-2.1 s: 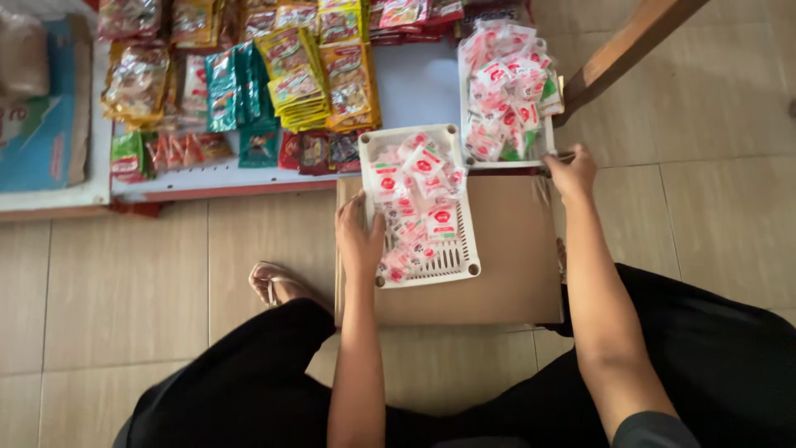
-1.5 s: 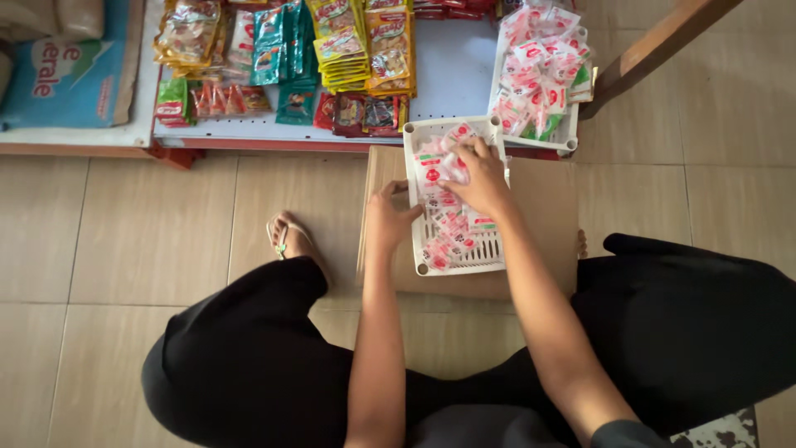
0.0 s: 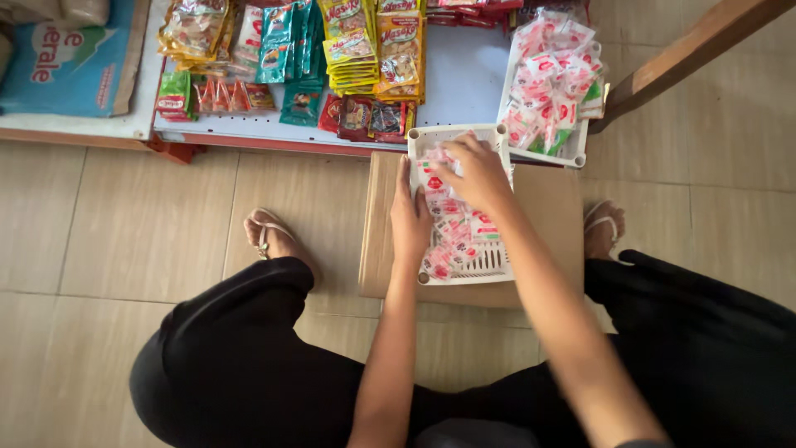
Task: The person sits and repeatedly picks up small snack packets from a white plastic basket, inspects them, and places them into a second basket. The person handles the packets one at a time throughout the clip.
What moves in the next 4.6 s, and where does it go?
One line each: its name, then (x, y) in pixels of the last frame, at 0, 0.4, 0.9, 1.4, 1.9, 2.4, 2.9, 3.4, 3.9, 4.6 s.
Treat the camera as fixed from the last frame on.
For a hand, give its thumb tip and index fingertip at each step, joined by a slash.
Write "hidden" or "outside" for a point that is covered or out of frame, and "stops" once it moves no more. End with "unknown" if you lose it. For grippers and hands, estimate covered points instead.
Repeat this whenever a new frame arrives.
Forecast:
white sachet with red logo: hidden hidden hidden hidden hidden (456, 219) (463, 207) (437, 181) (443, 181) (462, 173)
left hand: (420, 191)/(402, 159) (416, 194)/(416, 161) (412, 192)/(407, 161) (415, 190)/(409, 162) (432, 182)/(421, 149) (460, 228)/(452, 196) (454, 229)/(447, 201) (429, 185)/(424, 167) (424, 185)/(422, 169) (437, 182)/(431, 158)
right hand: (437, 169)/(441, 145) (456, 238)/(439, 208) (444, 191)/(437, 149) (447, 227)/(428, 177) (457, 189)/(451, 166) (463, 211)/(472, 182) (470, 198)/(478, 193) (451, 174)/(456, 172) (453, 196)/(456, 184) (477, 191)/(471, 169)

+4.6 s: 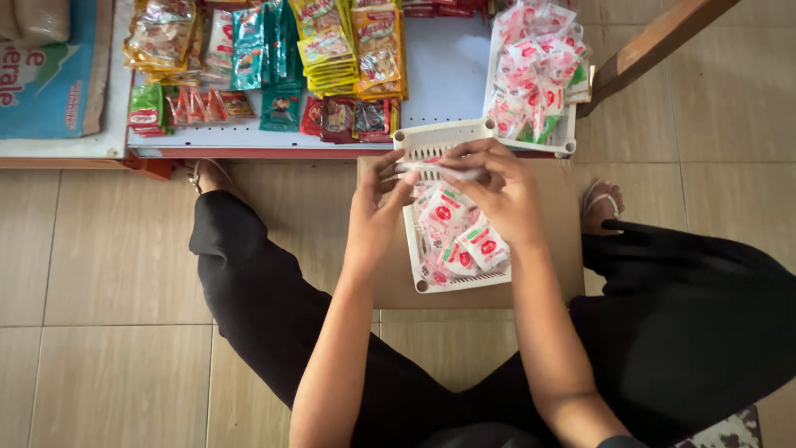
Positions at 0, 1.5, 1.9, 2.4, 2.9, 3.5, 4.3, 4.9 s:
white sachet with red logo: (438, 167) (459, 170) (429, 173) (374, 189) (370, 173) (416, 174) (322, 179) (334, 180)
white sachet with red logo: (444, 210) (444, 210) (444, 210) (444, 210) (471, 208) (447, 199) (403, 151) (407, 147)
left hand: (414, 177)/(407, 153) (442, 180)/(432, 167) (421, 186)/(416, 176) (362, 194)/(372, 193) (359, 188)/(366, 188) (412, 199)/(413, 178) (314, 190)/(322, 176) (324, 191)/(332, 178)
right hand: (453, 183)/(447, 162) (465, 166)/(475, 123) (445, 185)/(448, 179) (445, 202)/(448, 175) (462, 214)/(473, 194) (458, 190)/(467, 167) (417, 142)/(427, 135) (424, 144)/(431, 142)

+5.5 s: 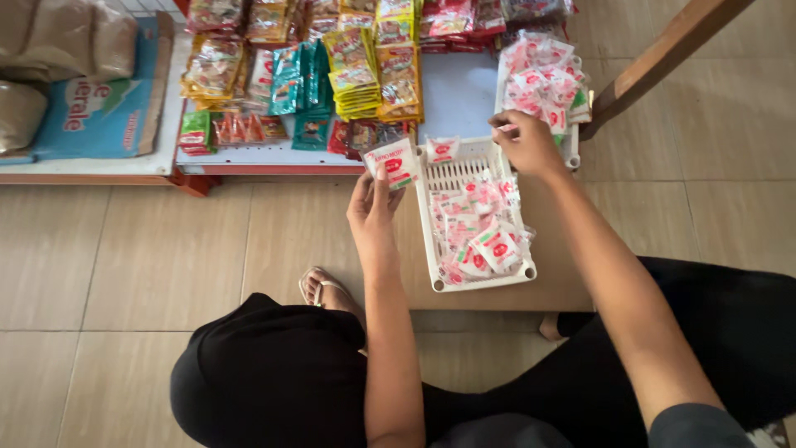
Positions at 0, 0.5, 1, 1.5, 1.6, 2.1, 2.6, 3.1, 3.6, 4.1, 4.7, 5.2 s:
white slotted plastic basket: (473, 213) (472, 209) (470, 213) (471, 216) (476, 218) (470, 216) (468, 211) (467, 219) (473, 231) (470, 233) (478, 243) (478, 243)
white sachet with red logo: (393, 164) (392, 169) (405, 184) (400, 198) (402, 205) (395, 199) (395, 201) (394, 208) (411, 208) (409, 219) (399, 184) (402, 189)
white sachet with red logo: (442, 149) (442, 149) hidden hidden hidden (446, 188) (446, 188) (440, 199) (456, 198) (471, 177) (460, 167) (449, 181)
left hand: (379, 173)/(388, 165) (391, 181)/(391, 176) (395, 188)/(389, 185) (387, 199)/(381, 194) (388, 206)/(385, 206) (384, 196)/(379, 201) (385, 194)/(380, 204) (387, 200)/(380, 202) (401, 201)/(393, 199) (402, 211)/(395, 212) (387, 185)/(394, 185) (388, 187)/(391, 181)
right hand: (495, 135)/(494, 123) (499, 177)/(516, 152) (493, 186)/(479, 158) (421, 184)/(400, 156) (426, 185)/(420, 171) (451, 200)/(450, 191) (455, 196)/(459, 190) (448, 210)/(453, 200) (464, 206)/(467, 195) (482, 181)/(489, 174) (476, 174)/(478, 163) (458, 181)/(461, 175)

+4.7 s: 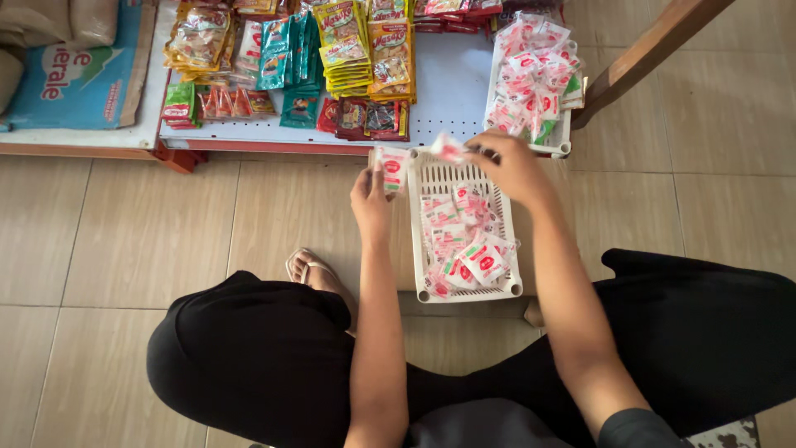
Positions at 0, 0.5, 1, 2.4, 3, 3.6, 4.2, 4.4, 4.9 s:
white sachet with red logo: (391, 168) (393, 172) (426, 170) (417, 176) (420, 171) (387, 170) (394, 172) (394, 170) (386, 163)
white sachet with red logo: (449, 149) (436, 162) (438, 157) (446, 154) (459, 153) (438, 158) (442, 157) (443, 153) (443, 149)
left hand: (378, 168)/(386, 168) (379, 169)/(382, 164) (429, 168)/(435, 159) (409, 159)/(412, 163) (423, 174)/(420, 166) (385, 165)/(378, 164) (392, 165)/(386, 165) (392, 164)/(385, 165) (379, 159)/(378, 158)
right hand: (466, 158)/(469, 147) (449, 166)/(452, 160) (467, 146)/(466, 143) (468, 143)/(461, 146) (471, 152)/(471, 143) (442, 161)/(447, 152) (451, 153)/(452, 151) (457, 153)/(464, 142) (496, 169)/(508, 168)

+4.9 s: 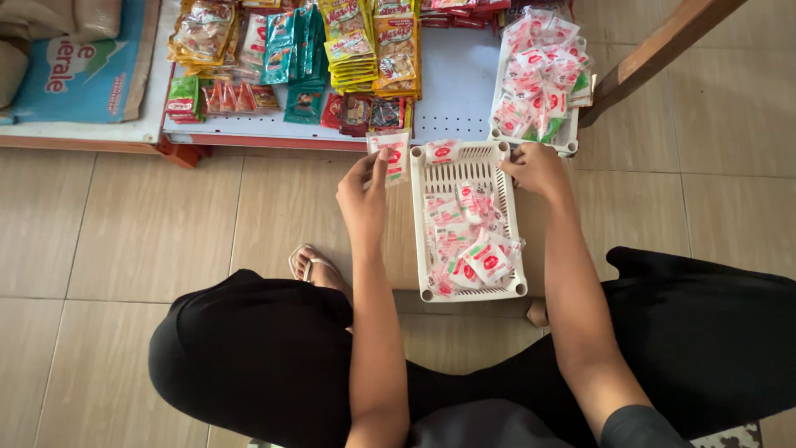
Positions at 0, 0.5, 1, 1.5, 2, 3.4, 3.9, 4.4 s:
white slotted plastic basket: (466, 221) (467, 213) (465, 204) (459, 197) (458, 200) (450, 200) stops
white sachet with red logo: (389, 158) (383, 156) (388, 157) (386, 156) (389, 158) (387, 162) (430, 150) (418, 161)
left hand: (383, 153)/(381, 153) (377, 154)/(377, 152) (379, 155)/(385, 149) (378, 155)/(385, 149) (379, 157)/(385, 150) (381, 163)/(382, 153) (436, 171)/(415, 134) (426, 174)/(406, 146)
right hand: (500, 165)/(513, 163) (500, 155)/(509, 153) (503, 151)/(513, 149) (497, 145)/(507, 145) (484, 149)/(492, 135) (559, 146)/(570, 133) (448, 155)/(446, 151) (439, 171)/(437, 153)

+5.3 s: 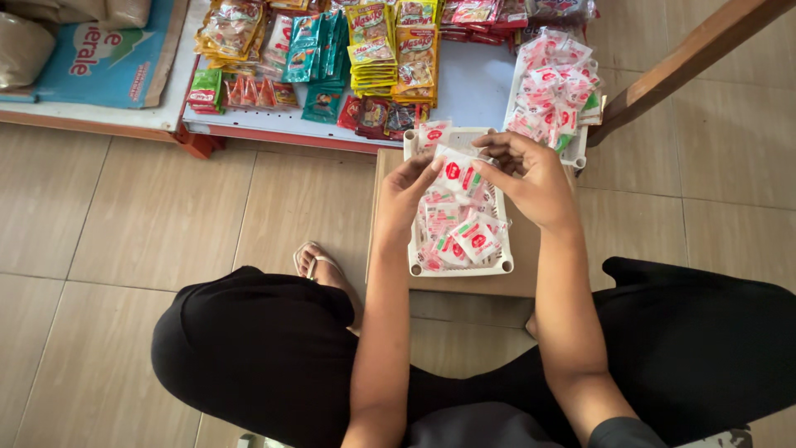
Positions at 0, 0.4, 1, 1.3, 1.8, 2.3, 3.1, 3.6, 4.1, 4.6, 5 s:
white sachet with red logo: (456, 173) (448, 179) (455, 154) (454, 158) (456, 162) (453, 156) (441, 137) stops
white sachet with red logo: hidden hidden hidden hidden hidden (468, 183) (468, 183) (468, 183) (468, 183) (471, 181) (466, 152)
left hand: (438, 165)/(441, 158) (444, 166)/(444, 158) (449, 169)/(439, 162) (447, 170)/(432, 153) (446, 169)/(439, 165) (431, 158)/(431, 151) (428, 175)/(421, 166) (430, 171)/(423, 165) (421, 158)/(423, 149) (427, 162)/(430, 152) (454, 174)/(446, 155)
right hand: (475, 167)/(477, 145) (465, 188)/(467, 173) (466, 168)/(470, 158) (465, 170)/(473, 170) (467, 166)/(464, 161) (470, 154)/(465, 154) (451, 136)/(454, 136) (453, 139)/(461, 125) (483, 170)/(487, 148) (471, 174)/(476, 164) (488, 145)/(488, 140)

